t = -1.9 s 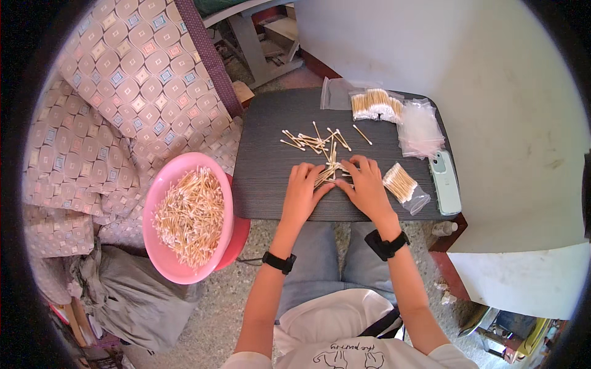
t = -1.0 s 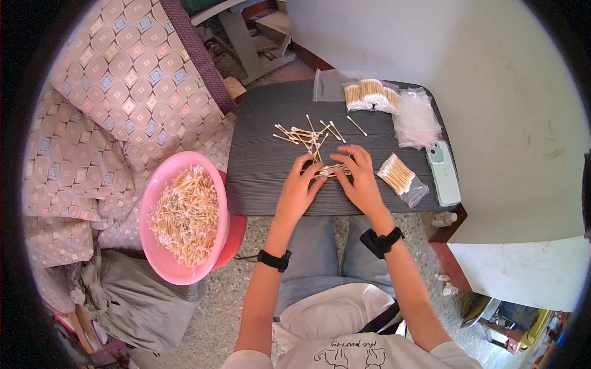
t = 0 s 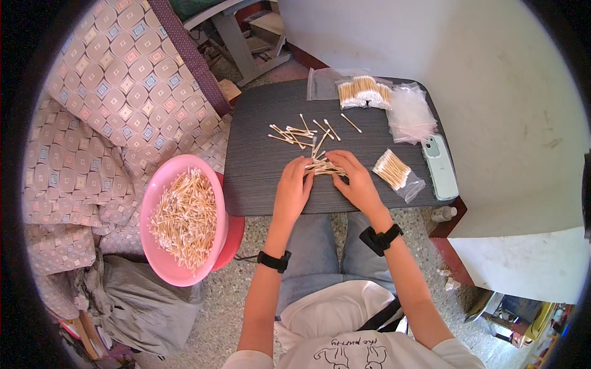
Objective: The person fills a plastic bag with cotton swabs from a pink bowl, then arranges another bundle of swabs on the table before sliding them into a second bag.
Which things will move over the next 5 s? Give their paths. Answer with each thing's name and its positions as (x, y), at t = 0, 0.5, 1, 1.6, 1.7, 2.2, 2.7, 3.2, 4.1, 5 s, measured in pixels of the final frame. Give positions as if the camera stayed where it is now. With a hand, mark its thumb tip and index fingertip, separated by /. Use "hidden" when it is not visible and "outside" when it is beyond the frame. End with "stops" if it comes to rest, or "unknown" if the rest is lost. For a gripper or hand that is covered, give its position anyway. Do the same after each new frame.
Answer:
bundle of cotton swabs: (323, 167) (317, 171) (329, 167) (325, 170) (325, 170) (325, 165) (303, 150) (308, 144) (312, 148) (305, 153)
left hand: (313, 174)/(308, 161) (320, 181)/(315, 158) (319, 178)/(318, 162) (325, 177)/(325, 163) (325, 178)/(325, 164) (320, 174)/(318, 163) (307, 151)/(303, 148) (310, 145)/(312, 142) (321, 154)/(318, 141) (303, 148)/(320, 159)
right hand: (335, 175)/(328, 155) (329, 174)/(321, 160) (328, 175)/(327, 158) (337, 172)/(330, 162) (335, 172)/(330, 166) (345, 165)/(338, 153) (348, 161)/(352, 140) (321, 153)/(319, 131) (319, 148)/(315, 131) (347, 148)/(331, 141)

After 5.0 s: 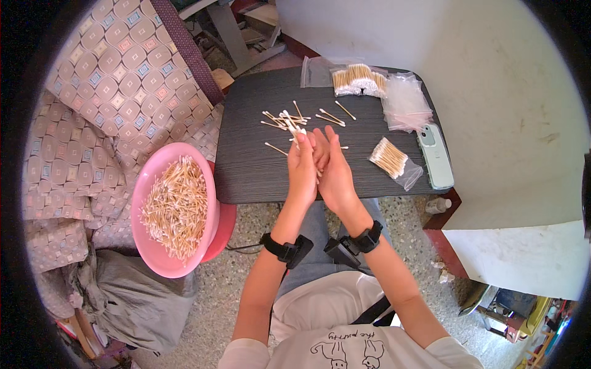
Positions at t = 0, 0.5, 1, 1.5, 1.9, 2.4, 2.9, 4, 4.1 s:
bundle of cotton swabs: (300, 138) (310, 156) (309, 179) (309, 184) (307, 180) (317, 186) (320, 192) (327, 201) (327, 203)
left hand: (298, 132)/(315, 144) (298, 145)/(327, 166) (296, 144)/(316, 174) (300, 152)/(318, 176) (290, 151)/(311, 181) (302, 157)/(325, 178) (303, 165)/(332, 188) (320, 189)/(324, 199) (321, 189)/(318, 198)
right hand: (343, 134)/(327, 127) (312, 153)/(305, 132) (306, 209)/(301, 138) (313, 212)/(306, 151) (311, 213)/(305, 156) (316, 212)/(308, 162) (319, 200)/(312, 183) (331, 199)/(339, 193) (331, 203)/(339, 197)

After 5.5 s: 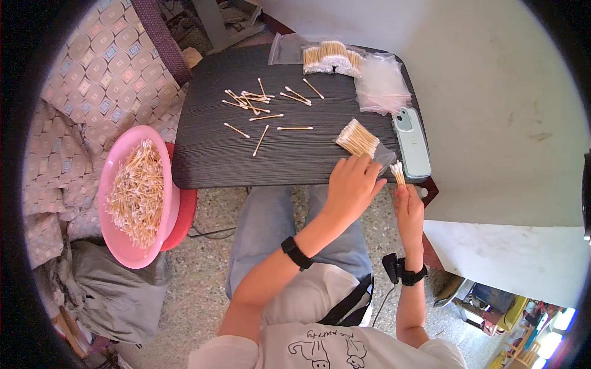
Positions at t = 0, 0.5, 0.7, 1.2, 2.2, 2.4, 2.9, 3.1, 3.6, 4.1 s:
bundle of cotton swabs: (399, 175) (386, 176) (386, 177) (329, 188) (335, 180) (333, 176) (333, 175) (332, 175) hidden hidden
clear zip bag of cotton swabs: (363, 144) (364, 144) (360, 144) (320, 162) (312, 163) (312, 161) (312, 160) (312, 159) (306, 162) (303, 162)
left hand: (377, 178)/(376, 168) (370, 175)/(369, 166) (368, 172)/(364, 171) (308, 181)/(302, 184) (317, 185)/(316, 182) (319, 191)/(318, 189) (316, 191)/(322, 173) (316, 193)/(318, 186) (307, 187)/(313, 180) (303, 186)/(301, 188)
right hand: (402, 187)/(396, 195) (389, 189)/(384, 198) (390, 190)/(386, 198) (336, 200)/(337, 210) (336, 188)/(339, 190) (334, 179)/(337, 184) (337, 186)/(342, 175) (339, 184)/(340, 178) (324, 190)/(333, 169) (321, 188)/(330, 171)

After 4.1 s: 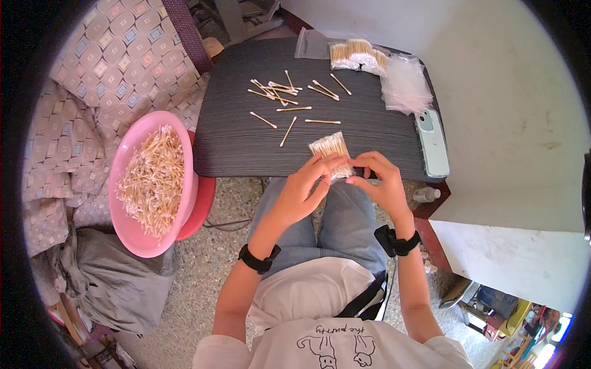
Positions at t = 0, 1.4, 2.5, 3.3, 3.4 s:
left hand: (330, 179)/(328, 181) (346, 173)/(345, 140) (342, 178)/(343, 144) stops
right hand: (346, 182)/(356, 166) (363, 172)/(367, 166) (348, 165)/(352, 151) outside outside

